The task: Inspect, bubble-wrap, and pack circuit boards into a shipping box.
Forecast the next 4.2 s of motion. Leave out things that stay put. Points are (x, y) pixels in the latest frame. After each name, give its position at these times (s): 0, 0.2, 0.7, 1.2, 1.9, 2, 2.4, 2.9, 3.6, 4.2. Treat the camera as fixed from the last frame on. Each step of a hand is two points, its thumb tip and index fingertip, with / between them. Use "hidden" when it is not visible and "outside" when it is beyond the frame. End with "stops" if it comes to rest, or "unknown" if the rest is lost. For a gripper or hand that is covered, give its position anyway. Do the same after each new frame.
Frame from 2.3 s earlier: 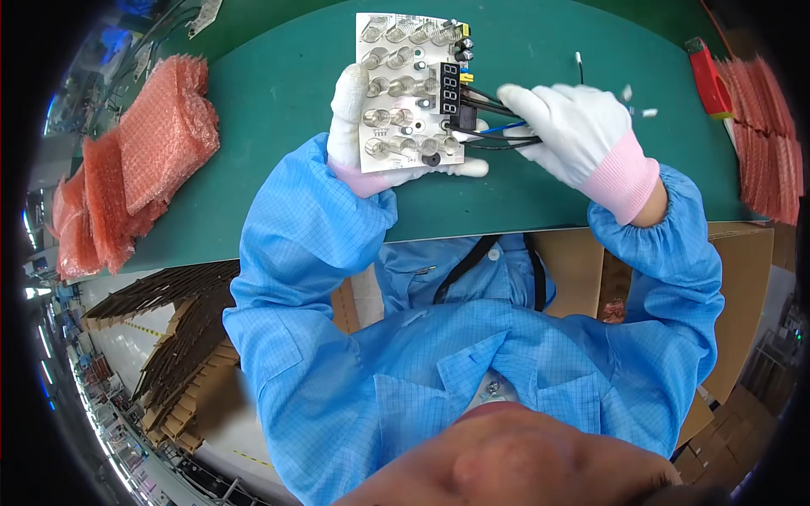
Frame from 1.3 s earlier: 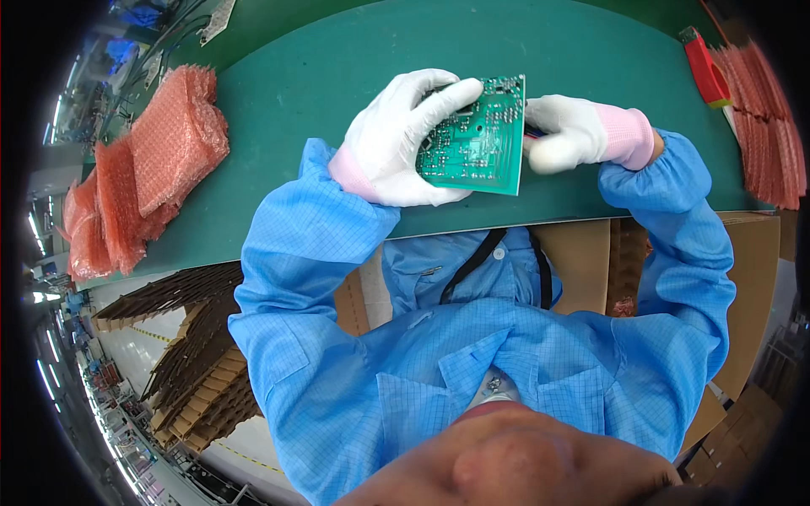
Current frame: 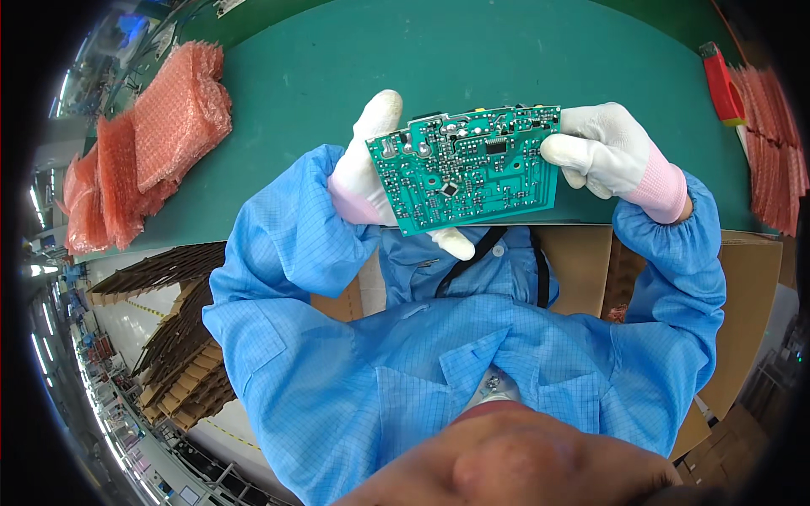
circuit board with springs and wires: (466, 168) (468, 158) (475, 98) (505, 99) (552, 130) (549, 134) (546, 95) (513, 130) (507, 159) (499, 100)
pink bubble-wrap bag: hidden hidden hidden hidden (180, 104) (176, 110) (357, 90) (390, 103) (479, 144) (501, 107)
left hand: (394, 84)/(505, 130) (397, 124)/(483, 111) (468, 168)/(488, 103) (397, 123)/(353, 25) (184, 128)/(176, 125) (172, 128)/(166, 126) (393, 99)/(380, 91) (321, 49)/(320, 51) (483, 96)/(479, 97) (517, 223)/(537, 181)
right hand: (543, 144)/(537, 154) (537, 141)/(526, 131) (493, 98)/(504, 52) (544, 104)/(514, 81) (594, 145)/(564, 92) (591, 147)/(566, 96) (546, 153)/(577, 87) (539, 149)/(548, 86) (514, 176)/(509, 123) (514, 149)/(522, 80)

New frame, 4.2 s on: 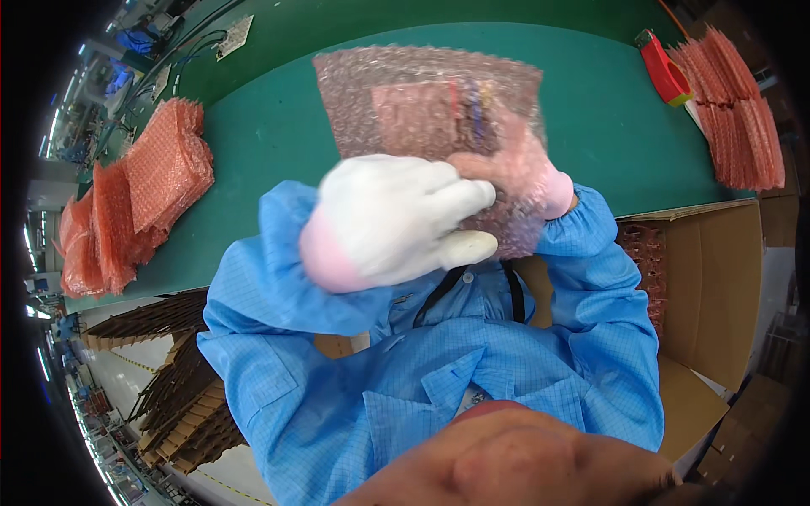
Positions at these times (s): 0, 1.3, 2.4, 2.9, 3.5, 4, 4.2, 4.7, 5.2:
circuit board with springs and wires: (433, 129) (509, 144) (606, 311) (605, 313) hidden hidden hidden hidden hidden
pink bubble-wrap bag: (430, 133) (491, 145) (607, 310) (606, 313) hidden hidden hidden hidden hidden
left hand: (454, 228)/(463, 187) (505, 171)/(500, 122) (522, 184)/(537, 145) (494, 114)/(526, 163) (443, 114)/(527, 168) (401, 126)/(513, 176) (378, 160)/(471, 159) (418, 259)/(416, 135) (398, 243)/(442, 135)
right hand: (450, 168)/(453, 108) (504, 205)/(542, 129) (611, 305)/(620, 302) (607, 300)/(617, 302) (604, 295)/(609, 295) (565, 208)/(562, 174) (472, 196)/(465, 153) (415, 185)/(419, 197) (427, 175)/(431, 188)

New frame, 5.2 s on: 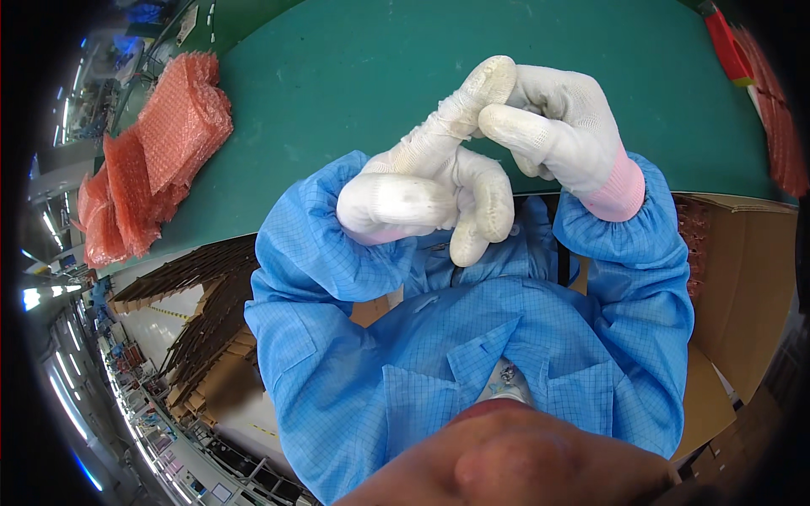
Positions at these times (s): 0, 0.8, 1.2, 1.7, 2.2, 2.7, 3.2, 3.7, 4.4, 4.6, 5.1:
circuit board with springs and wires: (187, 24) (187, 24) (187, 24) (187, 24) (187, 24) (187, 24) (187, 24) outside (473, 95) (431, 82) (350, 86)
left hand: (443, 205)/(500, 72) (469, 138)/(486, 45) (480, 152)/(489, 29) (482, 183)/(479, 8) (401, 101)/(489, 24) (311, 34)/(300, 15) outside outside (324, 6)/outside (386, 136)/(407, 58) (273, 83)/(383, 22)
right hand: (482, 119)/(485, 135) (473, 141)/(469, 125) (475, 142)/(483, 134) (487, 128)/(480, 110) (612, 52)/(518, 41) (627, 50)/(591, 49) (610, 78)/(587, 80) (596, 82)/(577, 73) outside outside (528, 7)/(472, 15)

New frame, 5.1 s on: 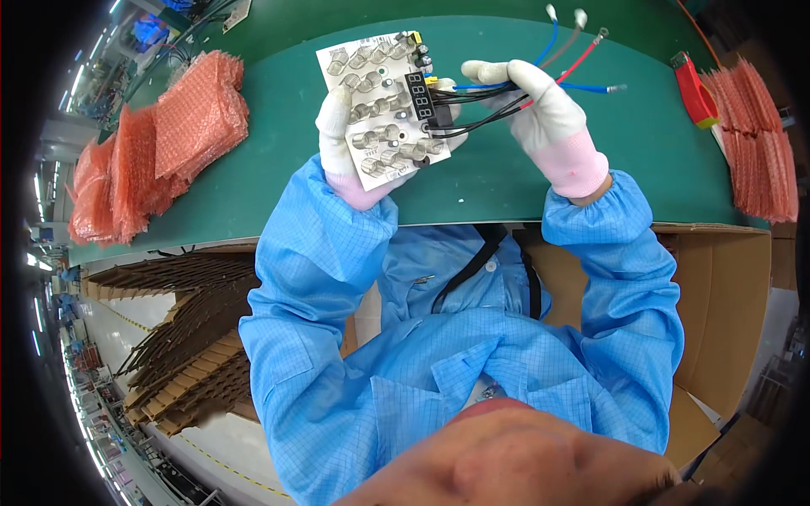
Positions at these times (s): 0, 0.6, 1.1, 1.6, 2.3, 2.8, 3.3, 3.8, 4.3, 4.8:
circuit board with springs and wires: (382, 108) (379, 114) (406, 124) (432, 127) (475, 162) (470, 187) (467, 177) (505, 104) (537, 103) (526, 106)
left hand: (329, 86)/(417, 62) (357, 87)/(409, 71) (382, 103)/(442, 90) (424, 138)/(455, 95) (431, 119)/(427, 64) (407, 114)/(507, 151) (427, 144)/(491, 133) (507, 166)/(489, 63) (258, 83)/(238, 60) (201, 116)/(195, 114)
right hand: (527, 64)/(484, 67) (511, 171)/(508, 166) (515, 95)/(502, 95) (526, 154)/(506, 115) (534, 135)/(536, 154) (537, 152)/(523, 156) (529, 145)/(540, 151) (519, 80)/(511, 60) (566, 89)/(545, 76) (553, 90)/(532, 74)

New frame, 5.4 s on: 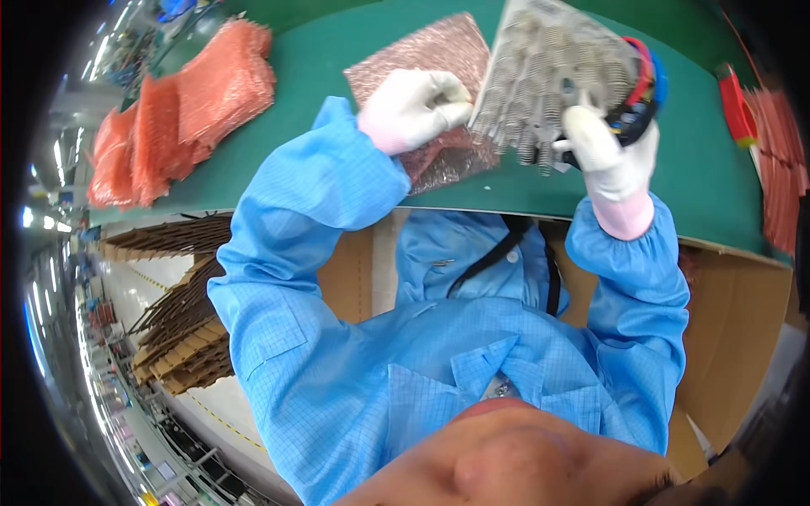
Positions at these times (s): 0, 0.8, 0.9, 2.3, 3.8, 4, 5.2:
circuit board with springs and wires: (561, 82) (740, 138) (742, 140) (564, 143) (554, 137) (587, 129) hidden
pink bubble-wrap bag: (428, 101) (491, 106) (494, 110) (514, 138) (561, 155) (578, 132) hidden
left hand: (461, 110)/(454, 103) (441, 58)/(435, 61) (452, 62)/(446, 64) (480, 270)/(503, 207) (556, 159)/(566, 130) (579, 146)/(589, 109) outside
right hand: (560, 110)/(578, 68) (761, 162)/(756, 135) (758, 162)/(755, 132) (550, 185)/(561, 116) (681, 204)/(701, 175) (570, 195)/(625, 119) (631, 298)/(632, 295)

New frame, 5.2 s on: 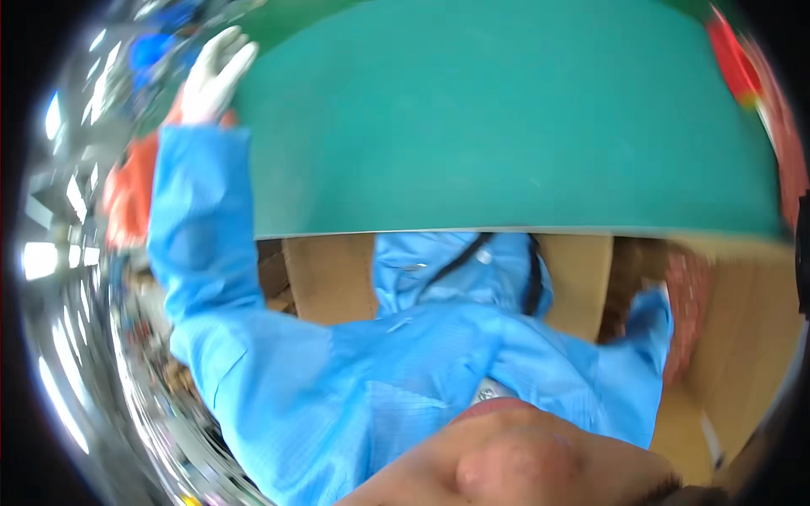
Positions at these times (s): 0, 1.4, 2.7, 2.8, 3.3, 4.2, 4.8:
circuit board with springs and wires: outside outside outside outside (415, 154) (415, 154) (274, 151)
left hand: (247, 47)/(238, 30) (215, 147)/(189, 125) outside outside (247, 30)/(271, 26) (141, 267)/(130, 217) (287, 221)/(273, 142)
right hand: (643, 281)/(645, 277) (634, 290)/(641, 293) (626, 273)/(627, 272) (639, 278)/(644, 278) (620, 282)/(645, 277) (395, 143)/(356, 80) (277, 29)/(293, 40)

